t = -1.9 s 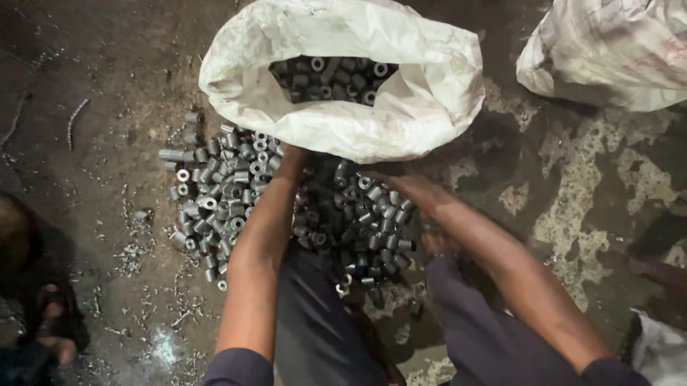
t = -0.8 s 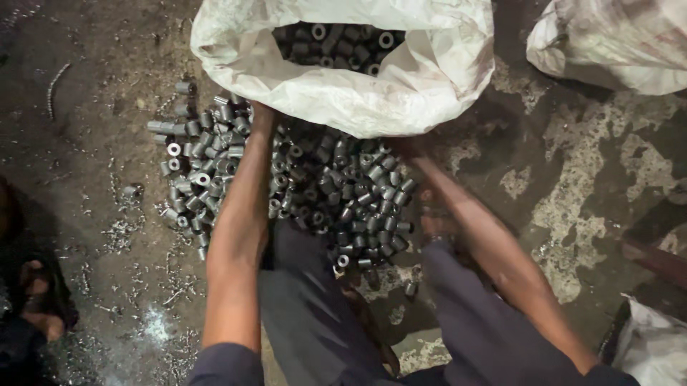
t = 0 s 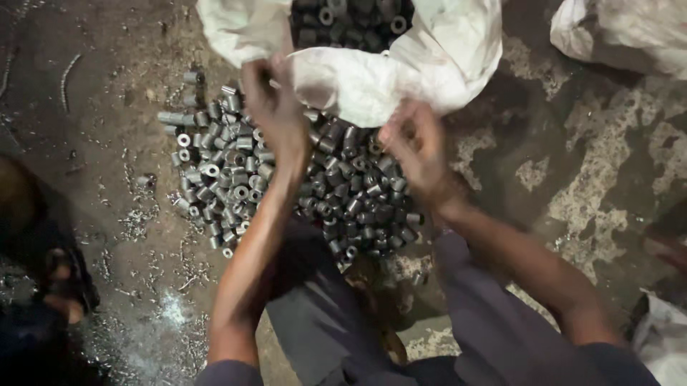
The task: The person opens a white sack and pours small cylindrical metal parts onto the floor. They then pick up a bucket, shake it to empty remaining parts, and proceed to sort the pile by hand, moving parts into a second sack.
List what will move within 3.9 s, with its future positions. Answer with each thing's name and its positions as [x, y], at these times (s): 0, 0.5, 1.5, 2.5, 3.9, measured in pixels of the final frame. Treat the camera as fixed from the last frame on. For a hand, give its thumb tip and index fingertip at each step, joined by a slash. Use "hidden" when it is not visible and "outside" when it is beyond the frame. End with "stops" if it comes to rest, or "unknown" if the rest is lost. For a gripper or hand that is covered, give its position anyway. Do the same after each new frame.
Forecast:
left hand: [283, 62]/[289, 70] [368, 99]/[356, 67] [385, 102]/[380, 69] [344, 154]/[349, 132] [220, 210]/[205, 204]
right hand: [383, 129]/[384, 119] [357, 103]/[361, 95] [359, 111]/[360, 95] [393, 140]/[385, 128] [401, 190]/[391, 144]

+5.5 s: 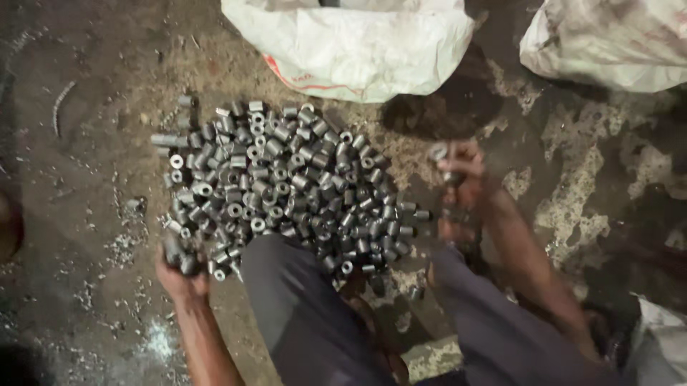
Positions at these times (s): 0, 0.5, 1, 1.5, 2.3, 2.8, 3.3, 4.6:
open white woven sack: [352, 27] [352, 27] [332, 134] [298, 231] stops
handful of metal cylinders: hidden hidden hidden hidden hidden [222, 256] [231, 220] hidden
handful of metal cylinders: hidden hidden hidden hidden hidden [416, 226] [394, 181] hidden

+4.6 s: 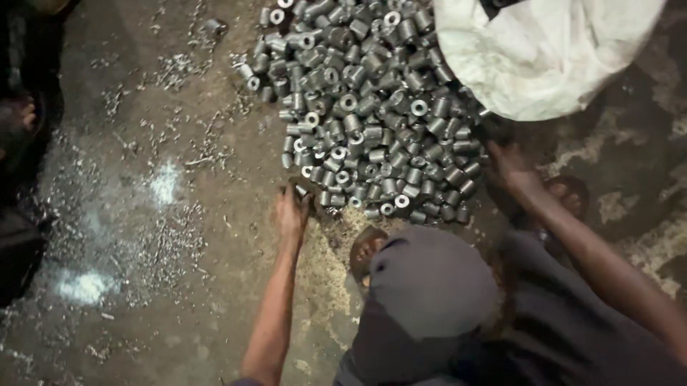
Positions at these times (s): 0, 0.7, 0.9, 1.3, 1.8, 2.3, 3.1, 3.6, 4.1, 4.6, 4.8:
handful of metal cylinders: [301, 193] [456, 11] hidden hidden hidden hidden hidden hidden hidden hidden hidden
left hand: [313, 187]/[293, 174] [479, 10]/outside [332, 65]/[311, 36] [300, 168]/[289, 128] [298, 159]/[295, 120] [294, 154]/[289, 127] [360, 164]/[363, 168] [332, 164]/[309, 146] [341, 210]/[324, 187] [351, 210]/[339, 198] [353, 211]/[342, 197]
right hand: [482, 168]/[481, 141] [599, 27]/[569, 31] [558, 102]/[539, 96] [469, 137]/[470, 114] [469, 139]/[469, 125] [462, 130]/[473, 97] [516, 138]/[516, 120] [473, 166]/[490, 127] [446, 211]/[465, 168] [449, 208]/[447, 181] [452, 211]/[457, 183]

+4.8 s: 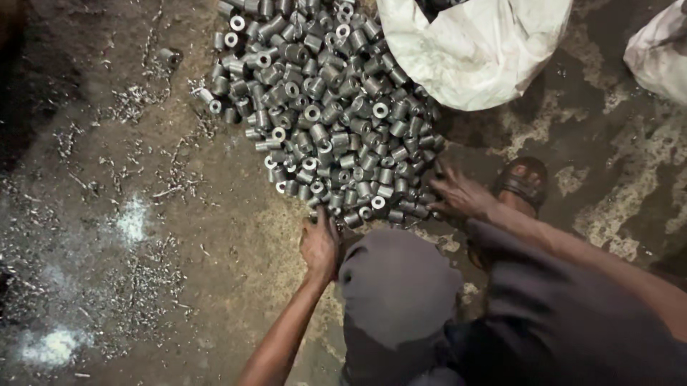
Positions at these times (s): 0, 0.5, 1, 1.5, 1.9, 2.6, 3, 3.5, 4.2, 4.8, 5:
handful of metal cylinders: [319, 216] [320, 221] [406, 115] hidden hidden hidden hidden hidden hidden hidden hidden
handful of metal cylinders: hidden hidden hidden hidden hidden [294, 211] [295, 227] hidden hidden hidden hidden
handful of metal cylinders: hidden hidden hidden hidden hidden hidden hidden hidden hidden [283, 215] [365, 172]
handful of metal cylinders: hidden hidden hidden hidden hidden hidden hidden hidden hidden [451, 181] [464, 153]
left hand: [333, 221]/[320, 208] [324, 219]/[313, 206] [418, 118]/[409, 113] [299, 187]/[265, 178] [320, 204]/[286, 170] [303, 212]/[283, 192] [306, 214]/[302, 204] [325, 86]/[295, 68] [298, 185]/[281, 170] [291, 205]/[286, 204] [385, 173]/[372, 160]
right hand: [428, 206]/[428, 179] [443, 195]/[432, 178] [498, 96]/[491, 81] [417, 224]/[409, 178] [416, 220]/[402, 189] [423, 218]/[409, 197] [445, 193]/[431, 178] [478, 82]/[488, 63] [423, 175]/[414, 144] [444, 163]/[435, 164] [472, 132]/[464, 141]

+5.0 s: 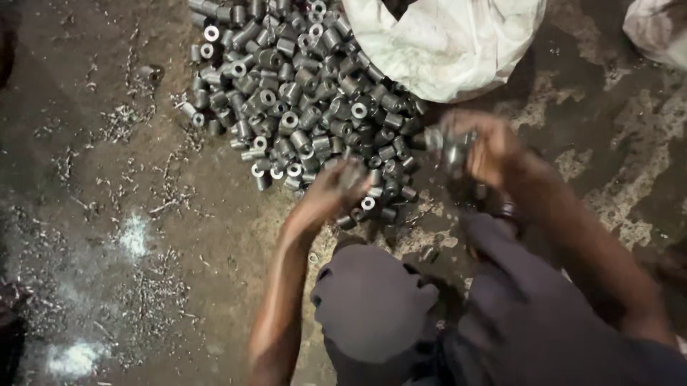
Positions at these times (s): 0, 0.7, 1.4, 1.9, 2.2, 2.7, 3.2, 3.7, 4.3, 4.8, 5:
handful of metal cylinders: hidden hidden [303, 196] [300, 201] [300, 201] [286, 215] [400, 26] hidden hidden hidden hidden
handful of metal cylinders: hidden hidden hidden hidden hidden [443, 182] [443, 28] hidden hidden hidden hidden
handful of metal cylinders: hidden hidden hidden hidden hidden hidden hidden hidden [261, 175] [278, 218] [321, 226]
handful of metal cylinders: hidden hidden hidden hidden hidden hidden hidden hidden hidden [415, 148] [435, 143]
left hand: [369, 175]/[358, 161] [311, 199]/[274, 187] [315, 187]/[291, 190] [305, 192]/[292, 196] [302, 192]/[289, 195] [290, 206]/[284, 192] [373, 7]/outside [283, 186]/[245, 163] [269, 177]/[251, 156] [266, 210]/[274, 209] [327, 217]/[327, 220]
right hand: [458, 125]/[450, 135] [387, 203]/[380, 169] [420, 187]/[413, 164] [415, 188]/[410, 167] [416, 183]/[412, 156] [450, 190]/[432, 171] [482, 25]/[457, 35] [410, 160]/[396, 119] [410, 153]/[403, 128] [425, 157]/[414, 142] [428, 156]/[426, 135]

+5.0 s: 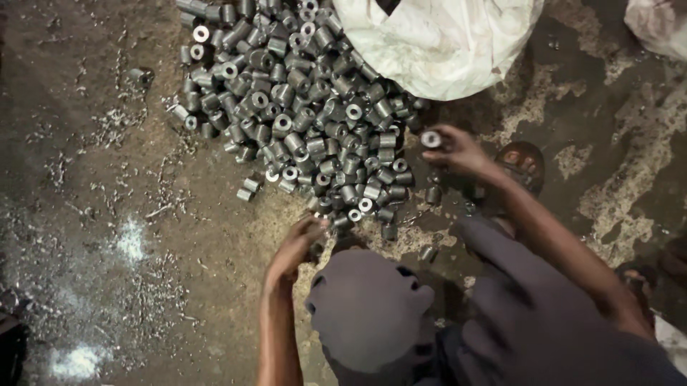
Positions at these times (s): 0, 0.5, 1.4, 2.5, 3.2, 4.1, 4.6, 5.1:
handful of metal cylinders: hidden [438, 186] [468, 183] hidden hidden hidden hidden hidden
handful of metal cylinders: hidden hidden hidden hidden hidden [311, 213] [289, 230] hidden
left hand: [324, 218]/[324, 220] [277, 103]/[240, 91] [258, 187]/[246, 171] [327, 73]/[293, 54] [330, 219]/[318, 194] [312, 229]/[317, 204] [300, 227]/[292, 212] [355, 79]/[313, 45]
right hand: [425, 154]/[423, 133] [444, 96]/[457, 84] [468, 194]/[463, 178] [505, 46]/[496, 44] [395, 193]/[380, 156] [416, 190]/[406, 171] [421, 173]/[415, 153] [472, 42]/[478, 27]

